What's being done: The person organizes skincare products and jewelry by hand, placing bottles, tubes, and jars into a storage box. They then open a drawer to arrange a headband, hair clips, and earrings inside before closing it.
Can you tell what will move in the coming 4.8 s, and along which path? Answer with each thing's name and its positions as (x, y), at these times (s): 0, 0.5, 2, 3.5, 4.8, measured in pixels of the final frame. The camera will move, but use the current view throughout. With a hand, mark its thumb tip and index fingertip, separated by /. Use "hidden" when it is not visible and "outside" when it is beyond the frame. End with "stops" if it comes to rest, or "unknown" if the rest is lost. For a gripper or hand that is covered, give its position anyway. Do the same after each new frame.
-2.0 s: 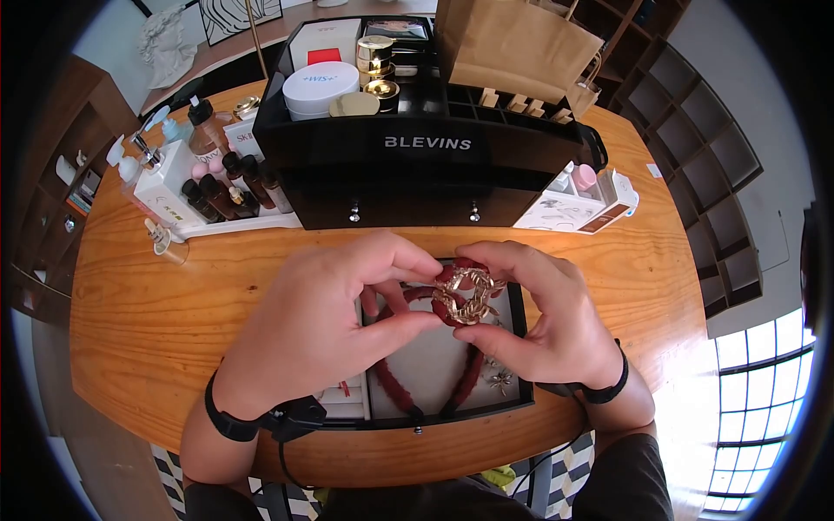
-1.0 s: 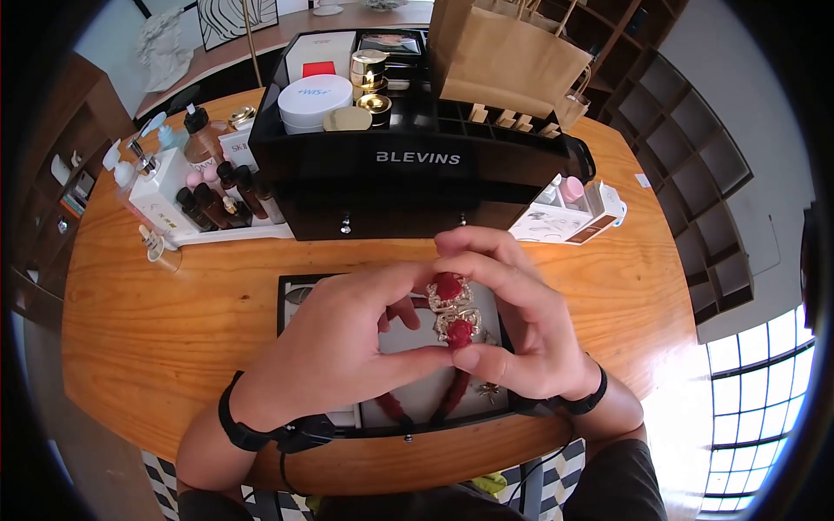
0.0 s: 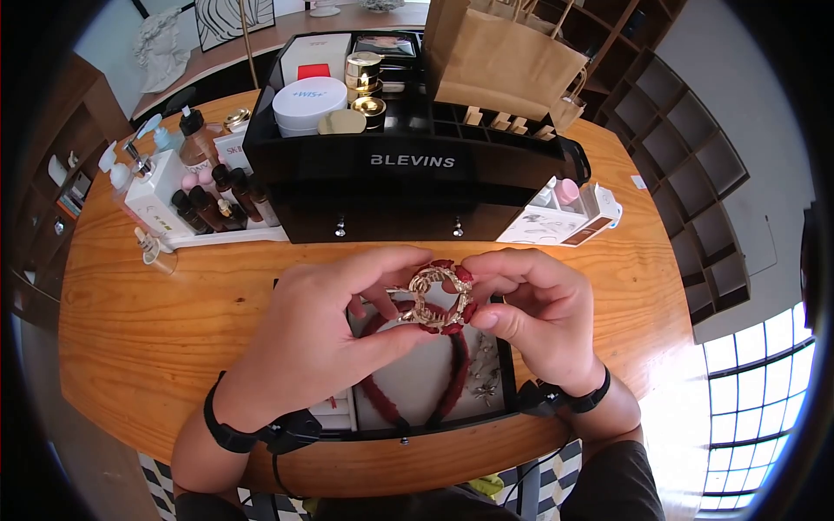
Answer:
gold and red hair claw clip: (440, 297) (437, 293) (441, 304) (452, 322) (435, 324)
left hand: (421, 338)/(421, 257) (409, 334)/(423, 255) (411, 344)/(419, 267) (405, 340)/(408, 307) (406, 319)/(405, 316)
right hand: (472, 321)/(467, 258) (469, 318)/(468, 269) (447, 341)/(458, 260) (446, 341)/(444, 300) (431, 360)/(427, 283)

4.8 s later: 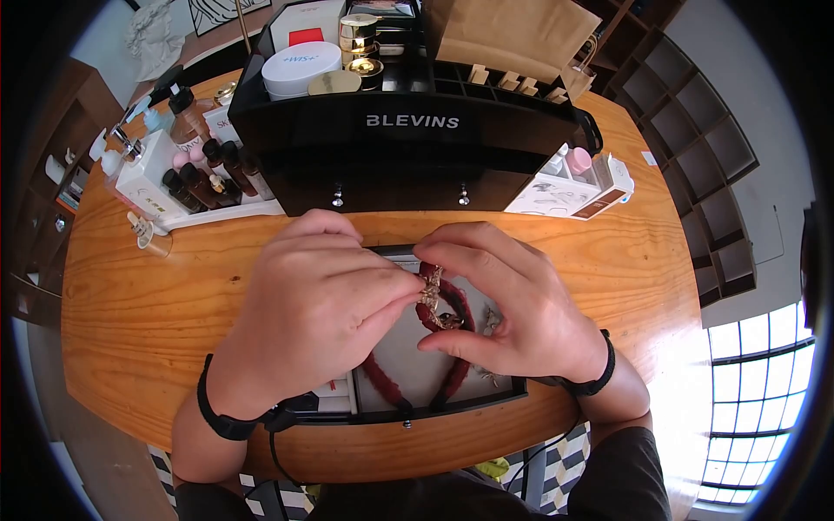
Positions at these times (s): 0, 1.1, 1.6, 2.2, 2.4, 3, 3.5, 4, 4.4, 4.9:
gold and red hair claw clip: (439, 300) (438, 290) (428, 327) (411, 326) stops
left hand: (406, 294)/(405, 290) (404, 313)/(412, 274) (249, 302)/(253, 289) (235, 279)/(246, 284) (235, 274)/(248, 283) (258, 280)/(261, 277) (265, 289)/(263, 279) (269, 295)/(264, 259) stops
right hand: (434, 340)/(429, 253) (445, 327)/(435, 266) (430, 354)/(421, 319) (533, 237)/(534, 251) (547, 234)/(546, 255) (527, 253)/(522, 263) stops

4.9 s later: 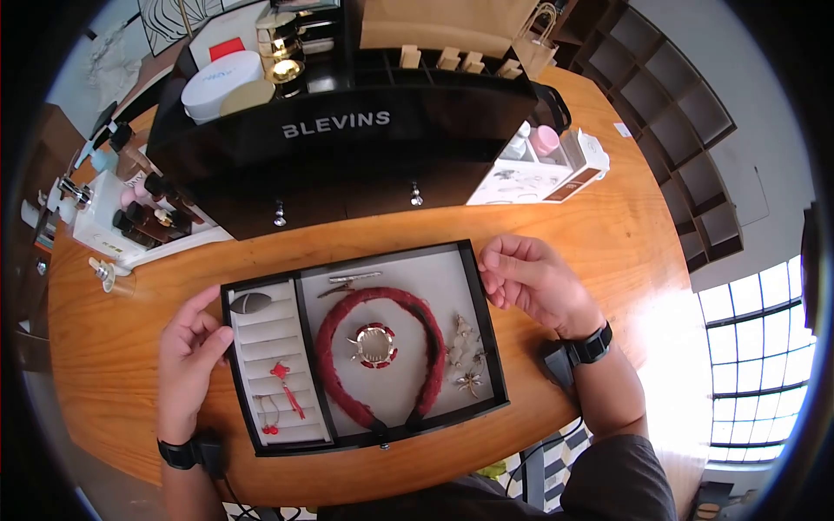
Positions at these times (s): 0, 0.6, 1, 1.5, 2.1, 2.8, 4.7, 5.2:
right hand: (492, 256)/(486, 265) (489, 253)/(480, 250) stops

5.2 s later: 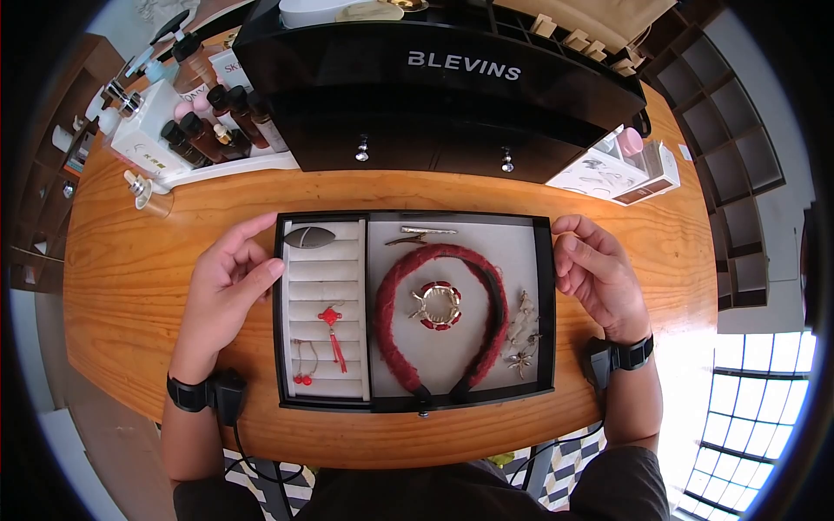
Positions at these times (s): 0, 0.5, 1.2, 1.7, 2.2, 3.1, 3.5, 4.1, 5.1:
gold and red hair claw clip: (438, 305) (438, 305) (438, 305) (438, 305) (438, 305) (438, 305) (438, 305) (431, 298) (419, 305)
right hand: (570, 235)/(556, 227) (570, 236)/(556, 228) (570, 236)/(556, 228) (571, 242)/(561, 229) (490, 285)/(491, 253) (484, 282)/(477, 261) (456, 302)/(451, 262) (464, 313)/(426, 284) (457, 334)/(442, 321)

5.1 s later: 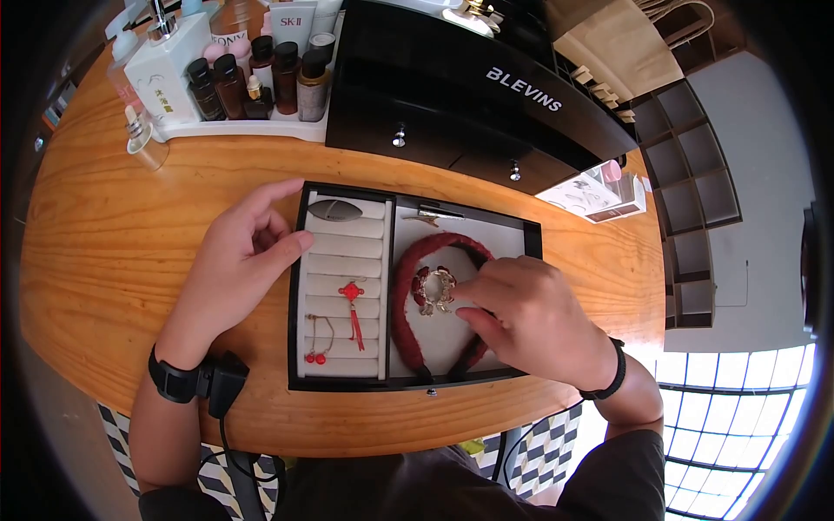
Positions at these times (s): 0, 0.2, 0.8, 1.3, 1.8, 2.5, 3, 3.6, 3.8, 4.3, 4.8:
left hand: (306, 240)/(302, 187) (305, 239)/(301, 186) (304, 236)/(300, 187) (301, 231)/(297, 181) (306, 235)/(299, 185) (306, 237)/(299, 184) (298, 235)/(295, 183) (297, 230)/(291, 181) (296, 231)/(291, 182) (298, 234)/(297, 183) (303, 296)/(273, 205)
right hand: (479, 312)/(470, 299) (519, 286)/(519, 269) (553, 246)/(558, 248) (545, 260)/(553, 256) (543, 261)/(545, 247) (544, 261)/(542, 238) (546, 262)/(541, 240) (547, 263)/(541, 241) (546, 264)/(540, 241) (540, 274)/(544, 233) (544, 315)/(553, 266)

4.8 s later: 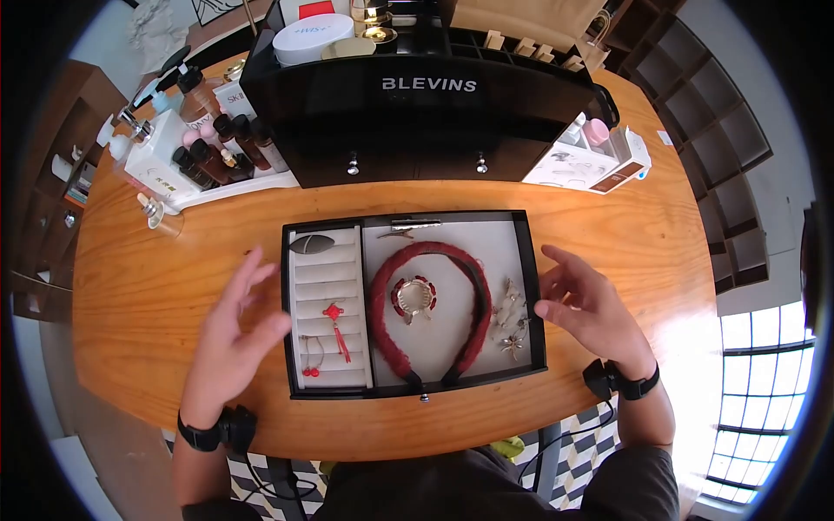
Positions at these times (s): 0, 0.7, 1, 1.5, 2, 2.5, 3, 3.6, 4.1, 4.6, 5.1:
black jewelry drawer: (412, 305) (411, 304) (412, 302) (410, 301) (416, 294) (424, 256) (428, 236) (432, 233) (431, 230) (433, 228) (427, 218)
left hand: (287, 320)/(257, 251) (337, 408)/(285, 289) (336, 404)/(283, 294) (337, 403)/(283, 296) (338, 406)/(285, 286) (333, 388)/(265, 252) (330, 372)/(269, 222) (333, 368)/(276, 215) (334, 368)/(277, 220) (332, 362)/(276, 212) (329, 354)/(275, 196)
right hand: (537, 308)/(546, 252) (514, 391)/(542, 284) (512, 380)/(543, 284) (511, 385)/(539, 280) (521, 383)/(552, 273) (541, 361)/(582, 237) (547, 344)/(582, 217) (550, 342)/(584, 213) (553, 342)/(586, 211) (553, 337)/(586, 208) (550, 335)/(575, 206)

